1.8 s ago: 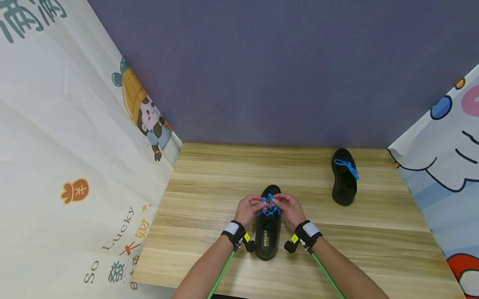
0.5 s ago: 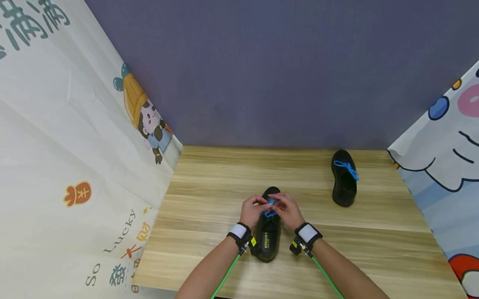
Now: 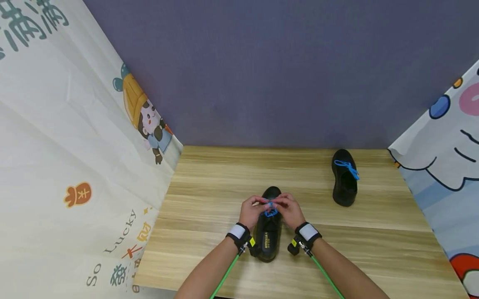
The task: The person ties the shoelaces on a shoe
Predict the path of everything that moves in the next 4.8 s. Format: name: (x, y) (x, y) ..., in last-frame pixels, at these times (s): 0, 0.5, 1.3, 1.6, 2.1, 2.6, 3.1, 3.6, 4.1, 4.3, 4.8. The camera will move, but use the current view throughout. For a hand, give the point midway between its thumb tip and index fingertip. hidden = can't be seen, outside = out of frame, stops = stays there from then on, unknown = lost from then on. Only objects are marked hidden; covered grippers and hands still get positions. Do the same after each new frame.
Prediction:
left hand: (271, 205) (272, 206) (273, 207) (273, 206) (274, 206) (272, 207) (272, 207) (269, 208) (263, 207) (262, 209) (263, 211)
right hand: (275, 205) (274, 206) (274, 209) (275, 208) (274, 210) (272, 213) (274, 211) (276, 214) (280, 216) stops

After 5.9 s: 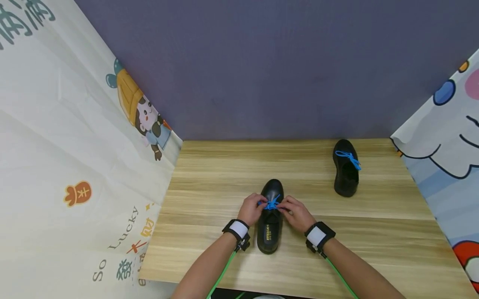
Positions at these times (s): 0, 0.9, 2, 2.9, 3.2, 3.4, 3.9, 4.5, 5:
right hand: (281, 211) (280, 211) (281, 207) (280, 199) (282, 196) (277, 207) (279, 208) (282, 210) (284, 211)

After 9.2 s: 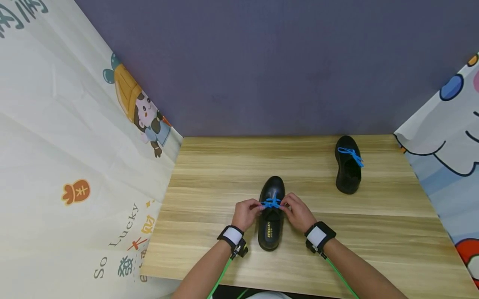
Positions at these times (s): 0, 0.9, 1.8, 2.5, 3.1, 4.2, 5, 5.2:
left hand: (266, 208) (263, 209) (262, 209) (265, 208) (266, 208) (257, 210) stops
right hand: (283, 208) (283, 207) (284, 208) (285, 208) (283, 209) (288, 210) stops

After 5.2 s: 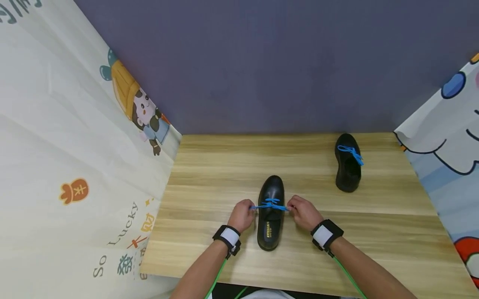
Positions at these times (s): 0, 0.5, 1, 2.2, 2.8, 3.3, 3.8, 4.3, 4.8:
left hand: (258, 210) (264, 200) (266, 205) (263, 204) (259, 202) (258, 201) (258, 203) (261, 200) (266, 208)
right hand: (291, 210) (282, 205) (278, 205) (282, 205) (285, 204) (287, 201) (285, 201) (288, 202) (282, 211)

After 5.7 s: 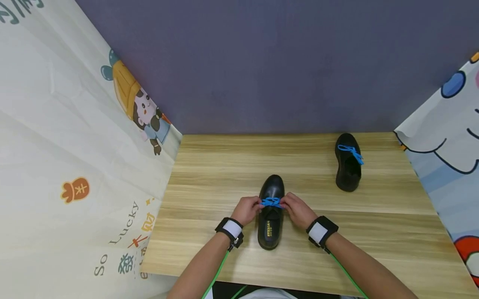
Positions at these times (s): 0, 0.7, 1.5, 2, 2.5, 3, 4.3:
black leather shoe: (271, 212) (271, 212) (271, 212) (271, 213) (272, 212) (271, 209) (281, 188)
blue shoelace: (272, 202) (272, 204) (271, 204) (273, 203) (273, 203) (273, 203) (282, 181)
left hand: (265, 208) (259, 209) (262, 209) (276, 204) (291, 229) (287, 230) (289, 200)
right hand: (283, 207) (288, 207) (289, 206) (302, 191) (323, 179) (325, 186) (301, 200)

